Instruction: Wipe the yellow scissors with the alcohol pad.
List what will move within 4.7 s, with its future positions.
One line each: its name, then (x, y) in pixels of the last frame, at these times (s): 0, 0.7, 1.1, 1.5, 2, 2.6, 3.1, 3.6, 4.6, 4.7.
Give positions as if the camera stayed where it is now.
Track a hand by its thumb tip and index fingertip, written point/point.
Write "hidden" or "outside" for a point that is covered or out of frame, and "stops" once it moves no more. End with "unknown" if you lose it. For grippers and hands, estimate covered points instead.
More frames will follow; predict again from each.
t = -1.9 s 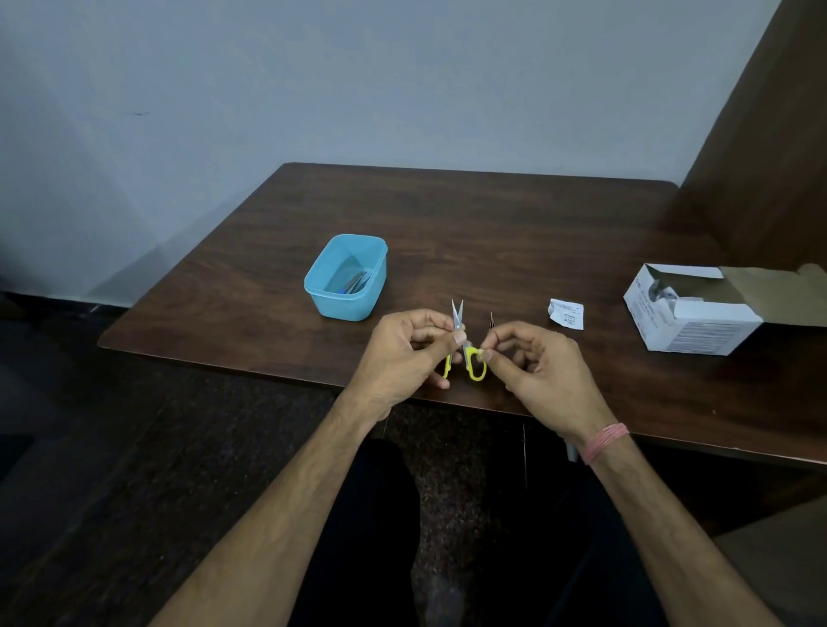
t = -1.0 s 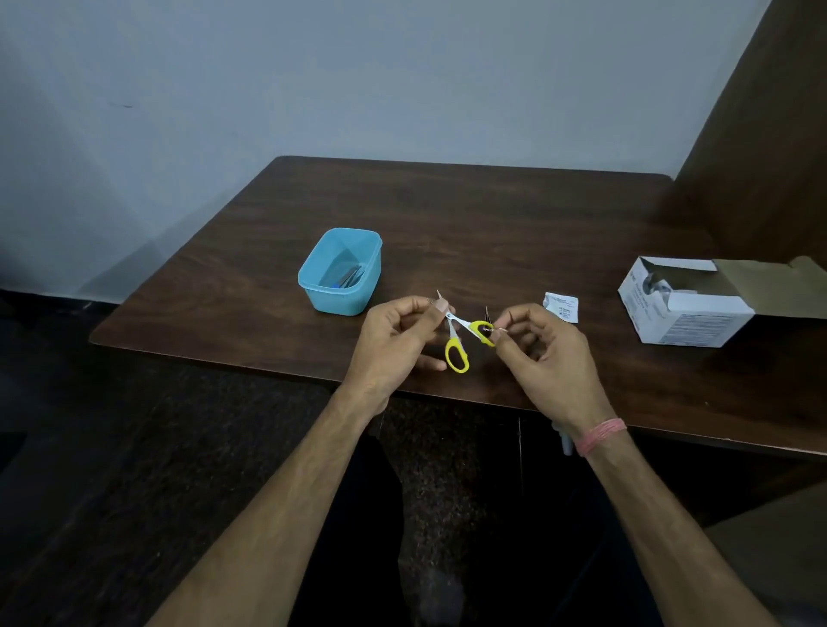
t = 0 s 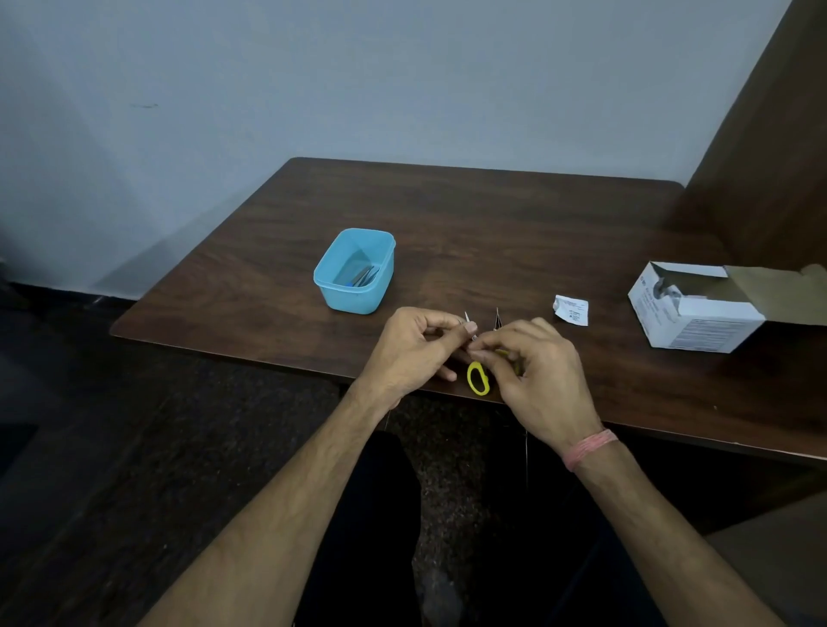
small white alcohol pad: (470, 348) (464, 362) (460, 373) (471, 390) (481, 391) (467, 358) (478, 374) (469, 354) (481, 388) (483, 379)
right hand: (480, 354)/(476, 350) (474, 367)/(471, 364) (471, 378)/(464, 376) (480, 397)/(474, 391) (492, 396)/(486, 394) (477, 362)/(471, 357) (487, 379)/(485, 376) (478, 358)/(474, 356) (490, 390)/(487, 389) (490, 382)/(488, 381)

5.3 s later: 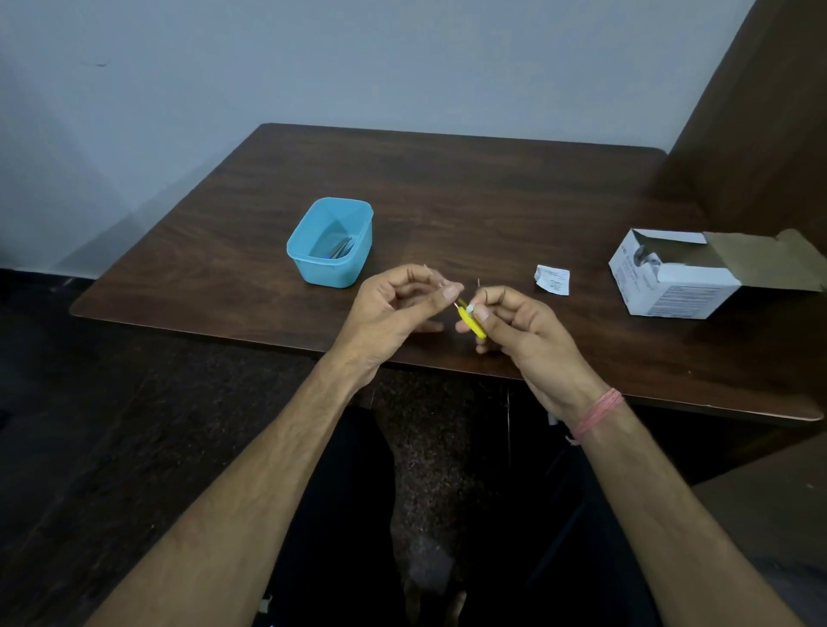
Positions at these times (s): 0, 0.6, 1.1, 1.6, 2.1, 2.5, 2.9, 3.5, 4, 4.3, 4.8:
yellow-handled scissors: (463, 313) (450, 309) (456, 323) (451, 316) (445, 311) (448, 315) (453, 324) (448, 313) (448, 314) (447, 320) (452, 314)
small white alcohol pad: (470, 309) (482, 301) (462, 316) (464, 324) (469, 330) (474, 320) (464, 324) (474, 319) (462, 326) (454, 319) (437, 347)
right hand: (475, 310)/(470, 312) (489, 304)/(489, 302) (470, 319)/(467, 317) (477, 326)/(465, 324) (478, 334)/(472, 335) (482, 325)/(478, 323) (473, 326)/(467, 324) (479, 326)/(476, 325) (470, 332)/(469, 330) (458, 323)/(455, 319) (449, 349)/(440, 348)

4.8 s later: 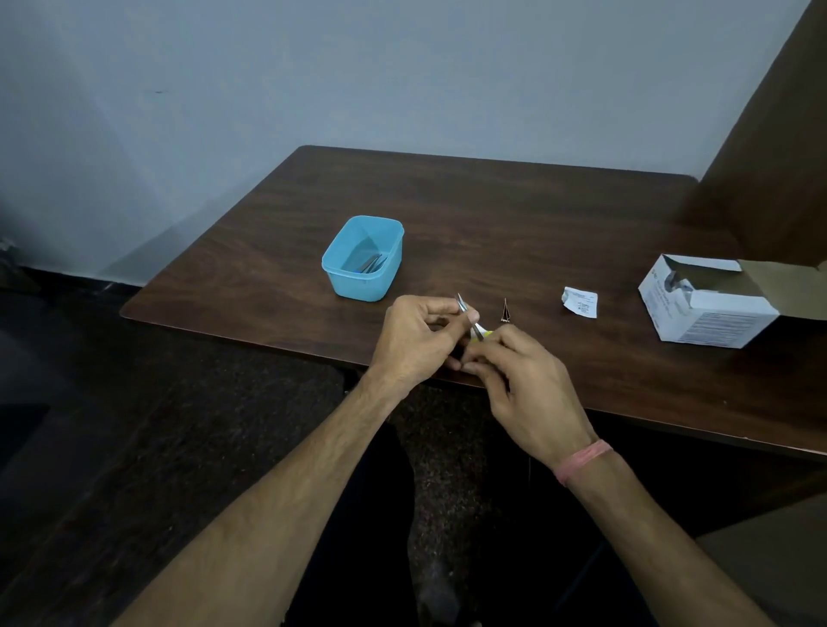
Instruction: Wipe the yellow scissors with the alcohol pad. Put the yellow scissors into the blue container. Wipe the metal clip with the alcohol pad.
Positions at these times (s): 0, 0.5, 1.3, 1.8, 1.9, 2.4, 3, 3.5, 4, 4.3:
yellow-handled scissors: (478, 331) (477, 338) (473, 330) (376, 230) (347, 209) (361, 245) (360, 270) stops
small white alcohol pad: (463, 363) (481, 352) (481, 334) (497, 328) (496, 328) (507, 322) (514, 319) (549, 305) (532, 305) (505, 310)
left hand: (472, 312)/(473, 319) (474, 315)/(473, 318) (470, 309)/(469, 307) (378, 210)/(382, 212) (354, 190)/(354, 192) (372, 229)/(359, 230) (364, 221)/(360, 215) (515, 307)/(489, 292) (503, 318)/(502, 312) (498, 310)/(493, 302)
right hand: (474, 366)/(466, 364) (489, 354)/(484, 351) (486, 340)/(484, 339) (500, 329)/(499, 326) (499, 328)/(499, 326) (509, 324)/(511, 323) (517, 319)/(519, 320) (556, 307)/(554, 307) (537, 308)/(533, 302) (510, 316)/(505, 314)

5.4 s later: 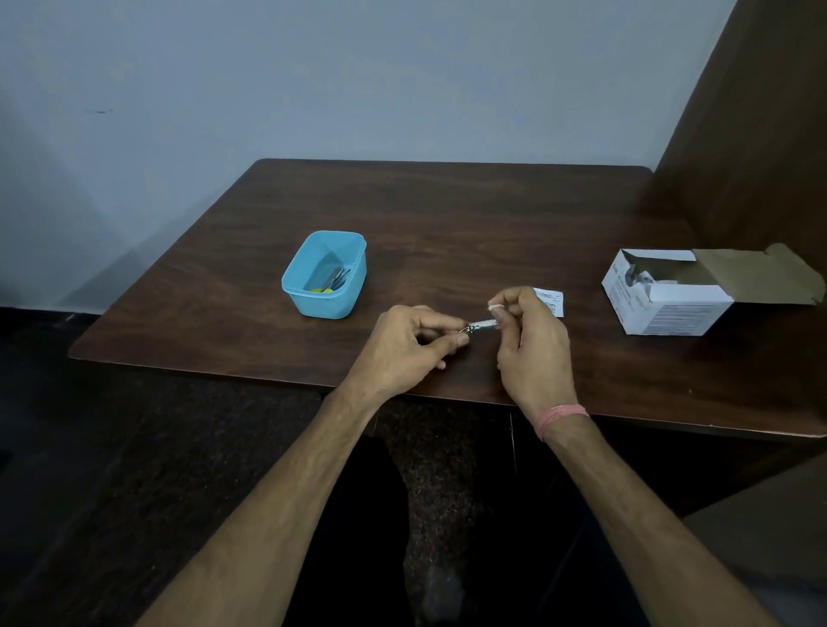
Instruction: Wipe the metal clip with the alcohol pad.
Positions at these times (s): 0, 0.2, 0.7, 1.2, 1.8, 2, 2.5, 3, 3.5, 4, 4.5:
small white alcohol pad: (495, 306) (492, 305) (472, 318) (482, 315) (490, 312) (503, 304) (469, 321) (461, 333) (455, 340) (450, 350) (465, 333)
metal clip (nail clipper): (478, 326) (479, 331) (473, 315) (471, 328) (474, 328) (473, 319) (467, 317) (460, 317) (462, 319) (460, 317) (465, 312)
left hand: (460, 339)/(465, 330) (466, 345)/(471, 332) (461, 336)/(467, 319) (461, 341)/(471, 325) (461, 344)/(470, 327) (460, 336)/(469, 321) (463, 343)/(465, 321) (456, 348)/(458, 319) (457, 356)/(461, 324) (453, 329)/(457, 319) (457, 326)/(458, 324)
right hand: (504, 310)/(495, 310) (500, 308)/(493, 308) (479, 324)/(482, 320) (483, 318)/(489, 319) (492, 314)/(496, 317) (505, 304)/(510, 308) (478, 331)/(477, 326) (473, 336)/(467, 334) (463, 345)/(460, 340) (455, 355)/(456, 351) (469, 337)/(471, 333)

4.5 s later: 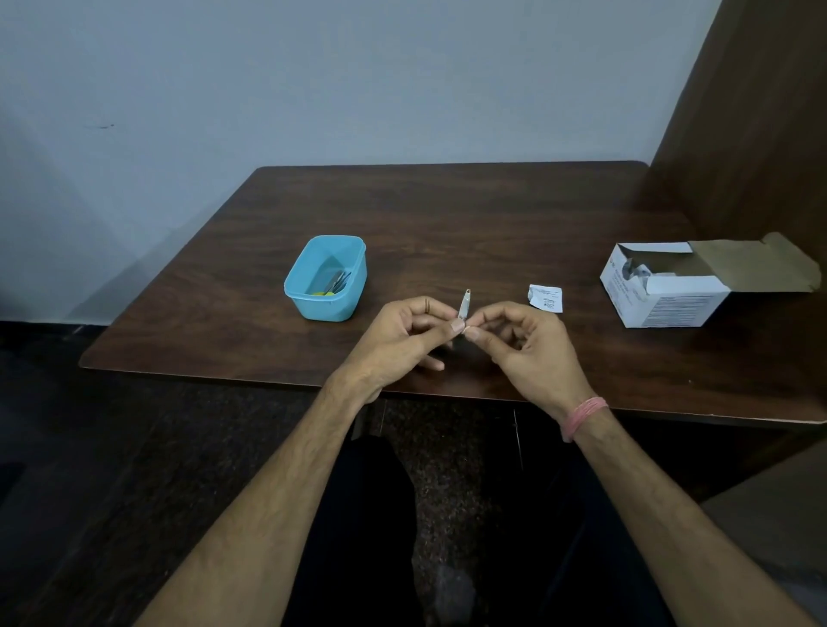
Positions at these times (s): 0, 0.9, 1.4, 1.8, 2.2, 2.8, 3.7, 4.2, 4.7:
small white alcohol pad: (465, 330) (483, 309) (471, 324) (480, 319) (476, 320) (478, 320) (466, 326) (458, 339) (477, 316)
metal clip (nail clipper): (464, 309) (462, 311) (472, 319) (472, 330) (468, 330) (470, 332) (473, 317) (473, 317) (464, 319)
left hand: (457, 323)/(458, 322) (465, 329)/(460, 321) (462, 340)/(467, 326) (462, 341)/(466, 331) (460, 338)/(465, 331) (461, 339)/(466, 332) (458, 347)/(467, 326) (460, 356)/(462, 323) (456, 344)/(464, 311)
right hand: (469, 334)/(471, 330) (489, 313)/(493, 313) (477, 327)/(482, 327) (484, 319)/(487, 321) (481, 323)/(483, 323) (484, 321)/(487, 322) (475, 333)/(476, 330) (465, 344)/(467, 339) (483, 321)/(484, 320)

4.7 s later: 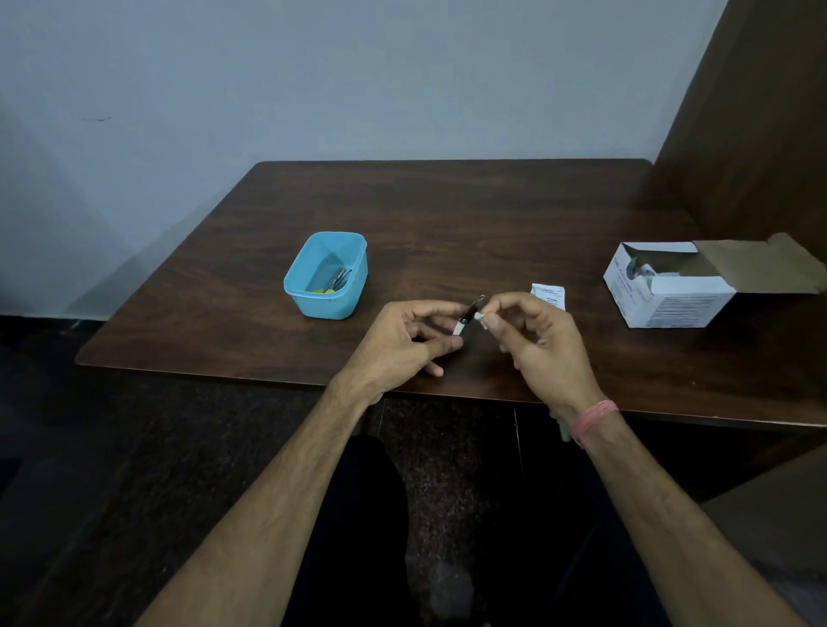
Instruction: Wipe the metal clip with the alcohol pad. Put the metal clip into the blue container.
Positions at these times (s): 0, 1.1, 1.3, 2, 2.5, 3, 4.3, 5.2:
small white alcohol pad: (479, 315) (464, 335) (462, 339) (466, 338) (468, 329) (464, 326) (463, 334) (475, 323)
metal clip (nail clipper): (467, 318) (456, 326) (457, 328) (463, 330) (462, 324) (462, 334) (454, 311) (339, 274)
left hand: (457, 343)/(466, 309) (441, 318)/(449, 306) (445, 317)/(450, 306) (458, 323)/(458, 313) (456, 328)/(459, 311) (460, 340)/(461, 319) (458, 324)/(456, 303) (318, 274)/(323, 270)
right hand: (486, 320)/(487, 319) (466, 340)/(471, 337) (463, 343)/(470, 339) (470, 342)/(471, 333) (469, 334)/(472, 322) (474, 329)/(469, 327) (465, 337)/(473, 333) (477, 327)/(474, 318)

